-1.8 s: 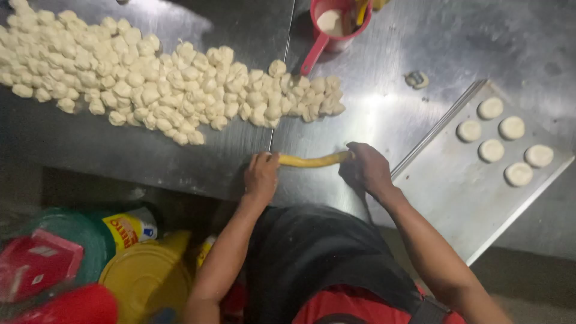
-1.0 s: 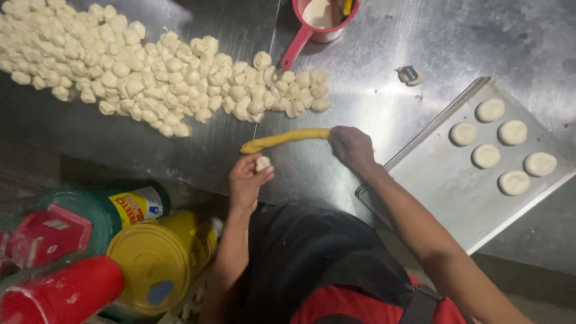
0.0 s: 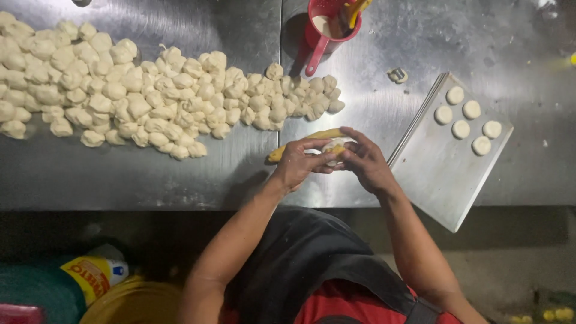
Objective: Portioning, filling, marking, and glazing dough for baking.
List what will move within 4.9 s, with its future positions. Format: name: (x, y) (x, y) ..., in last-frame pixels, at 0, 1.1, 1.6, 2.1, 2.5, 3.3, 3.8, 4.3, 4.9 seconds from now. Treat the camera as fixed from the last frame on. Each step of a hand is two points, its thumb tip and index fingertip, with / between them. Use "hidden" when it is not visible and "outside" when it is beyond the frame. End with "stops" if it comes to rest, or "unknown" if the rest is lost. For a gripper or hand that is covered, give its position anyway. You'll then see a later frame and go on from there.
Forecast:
white dough piece: (335, 151) (382, 161) (364, 158) (357, 167) (379, 175) (443, 130) stops
white dough piece: hidden hidden (343, 116) (261, 166) (284, 161) (314, 174) (308, 177) (362, 132) (383, 154)
left hand: (331, 154)/(333, 139) (371, 138)/(374, 127) (349, 119)/(347, 111) (273, 169)/(259, 156) (293, 160)/(289, 150) (327, 171)/(319, 161) (319, 178)/(310, 170) (369, 143)/(367, 127) (390, 152)/(394, 145)
right hand: (343, 151)/(339, 133) (387, 165)/(381, 146) (368, 165)/(366, 159) (354, 138)/(377, 116) (382, 177)/(383, 168) (403, 132)/(409, 121) (369, 133)/(370, 131) (389, 143)/(386, 132) (401, 168)/(405, 141)

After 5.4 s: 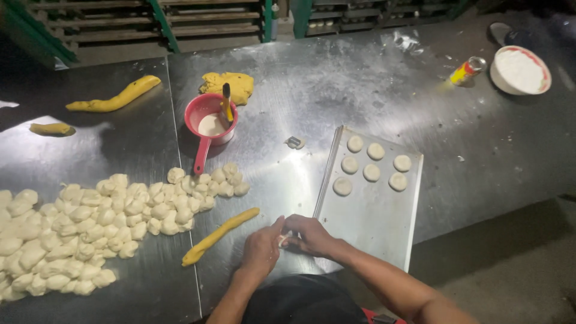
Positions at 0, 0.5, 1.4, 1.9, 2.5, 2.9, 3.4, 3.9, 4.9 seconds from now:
yellow filling rope: (219, 233) (219, 233) (219, 233) (219, 233) (219, 233) (219, 233) (206, 236) (205, 227) (205, 227)
white dough piece: (284, 239) (270, 245) (267, 248) (352, 207) (354, 187) (356, 195) stops
white dough piece: hidden hidden hidden hidden hidden hidden (170, 295) (183, 269) (248, 234)
left hand: (276, 237)/(282, 215) (234, 229)/(230, 215) (160, 261)/(162, 252) (212, 242)/(213, 233) (230, 201)/(229, 197) (236, 167)/(234, 160) (167, 296)/(161, 287) (173, 272)/(172, 266) (239, 247)/(240, 234)
right hand: (285, 242)/(283, 233) (268, 244)/(269, 236) (259, 250)/(264, 231) (350, 210)/(352, 204) (347, 194)/(351, 185) (270, 217)/(262, 205) (232, 225)/(227, 216) (242, 231)/(242, 221) (247, 237)/(241, 232)

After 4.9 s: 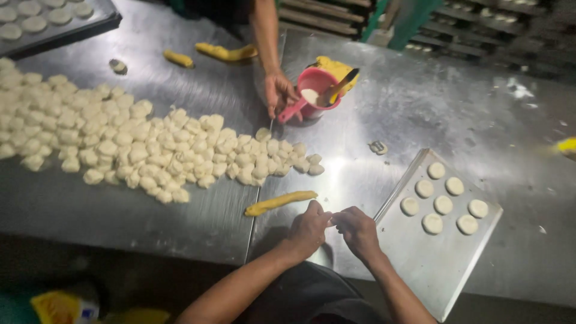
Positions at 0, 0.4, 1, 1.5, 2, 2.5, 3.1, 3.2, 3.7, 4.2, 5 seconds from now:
yellow filling rope: (280, 200) (280, 200) (280, 200) (280, 200) (280, 200) (280, 200) (274, 200) (270, 208) (276, 205) (276, 207) (276, 195)
white dough piece: (329, 219) (320, 236) (329, 226) (331, 226) (416, 253) (460, 225) (453, 242) stops
white dough piece: hidden hidden hidden (229, 195) (297, 207) (309, 218) (243, 246) (241, 245) (261, 207) (251, 210) (290, 220)
left hand: (328, 226)/(331, 216) (320, 227)/(325, 212) (264, 167)/(262, 159) (225, 197)/(226, 185) (296, 209)/(296, 195) (310, 223)/(305, 207) (244, 250)/(239, 241) (241, 243)/(236, 234) (264, 212)/(266, 201) (250, 211)/(254, 203) (288, 221)/(286, 210)
right hand: (337, 221)/(333, 214) (329, 237)/(325, 224) (330, 225)/(329, 220) (321, 198)/(339, 178) (426, 253)/(429, 246) (444, 221)/(449, 219) (305, 200)/(304, 201) (300, 202)/(301, 201) (287, 222)/(289, 209) (293, 209)/(290, 202) (293, 218)/(286, 211)

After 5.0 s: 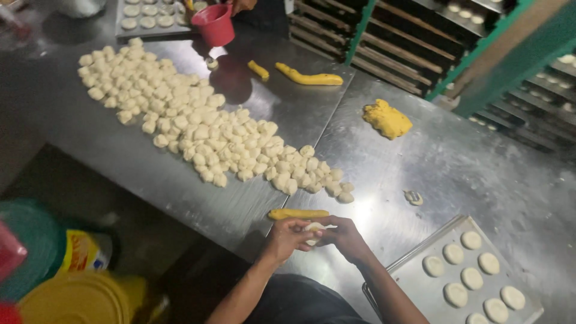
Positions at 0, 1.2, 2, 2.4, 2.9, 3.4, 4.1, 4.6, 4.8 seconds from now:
white dough piece: (314, 232) (348, 253) (348, 234) (343, 247) (419, 274) (415, 270) stops
white dough piece: hidden hidden (315, 187) (260, 206) (295, 216) (311, 230) (283, 233) (327, 213) (321, 216)
left hand: (311, 233)/(312, 224) (349, 237)/(354, 226) (325, 190)/(321, 184) (267, 206)/(262, 195) (297, 217)/(296, 205) (311, 231)/(309, 222) (282, 231)/(280, 223) (327, 224)/(333, 212) (322, 224)/(328, 213)
right hand: (317, 231)/(313, 223) (351, 256)/(352, 243) (350, 225)/(354, 225) (342, 221)/(364, 207) (414, 272)/(423, 268) (383, 242)/(388, 234) (329, 212)/(334, 210) (333, 226)/(335, 217) (330, 228)/(332, 226)

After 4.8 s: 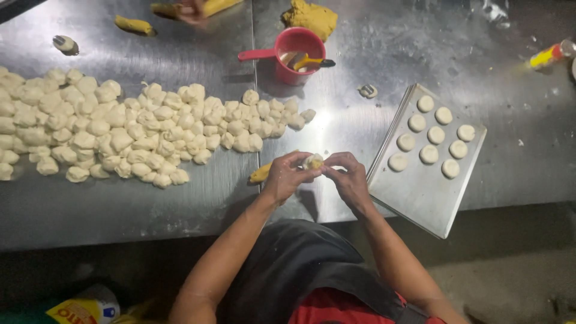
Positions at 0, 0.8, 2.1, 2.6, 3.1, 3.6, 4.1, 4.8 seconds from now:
yellow filling rope: (262, 174) (262, 174) (262, 174) (262, 174) (262, 174) (267, 167) (290, 158) (270, 168)
white dough piece: (312, 163) (332, 178) (333, 185) (388, 176) (386, 184) stops
white dough piece: hidden hidden (254, 179) (282, 171) (269, 175) (239, 231) (280, 162) (253, 165)
small yellow filling piece: hidden hidden hidden hidden hidden hidden (332, 154) (255, 165)
left hand: (318, 171)/(317, 156) (337, 169)/(337, 169) (260, 182)/(251, 174) (286, 175)/(277, 167) (277, 179)/(264, 166) (239, 233)/(233, 228) (281, 161)/(277, 158) (251, 167)/(252, 160)
right hand: (323, 169)/(324, 165) (354, 180)/(342, 171) (325, 157)/(341, 136) (392, 182)/(398, 171) (330, 155)/(325, 147) (293, 159)/(291, 156) (332, 163)/(332, 145) (282, 170)/(280, 159)

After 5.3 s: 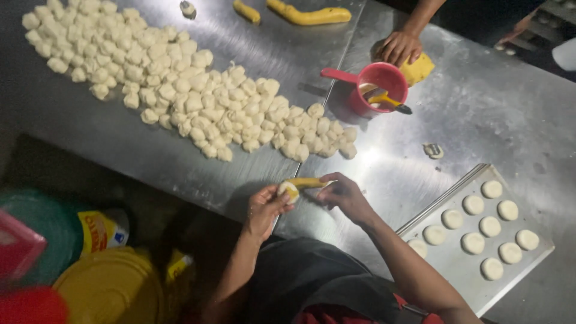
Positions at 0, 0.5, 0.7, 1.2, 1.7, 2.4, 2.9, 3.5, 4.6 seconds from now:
white dough piece: (288, 192) (357, 201) (392, 210) (425, 229) (393, 225) (377, 213) (375, 223) (486, 253) (487, 252)
left hand: (285, 193)/(286, 187) (357, 201)/(363, 193) (383, 208)/(386, 199) (408, 218)/(420, 217) (369, 200)/(372, 182) (309, 185)/(311, 176) (328, 187)/(329, 181) (396, 224)/(394, 217) (350, 202)/(342, 178)
right hand: (322, 198)/(321, 181) (361, 205)/(367, 201) (388, 222)/(400, 199) (418, 234)/(420, 224) (382, 236)/(384, 221) (378, 198)/(405, 185) (377, 233)/(378, 219) (460, 257)/(476, 247) (438, 242)/(458, 231)

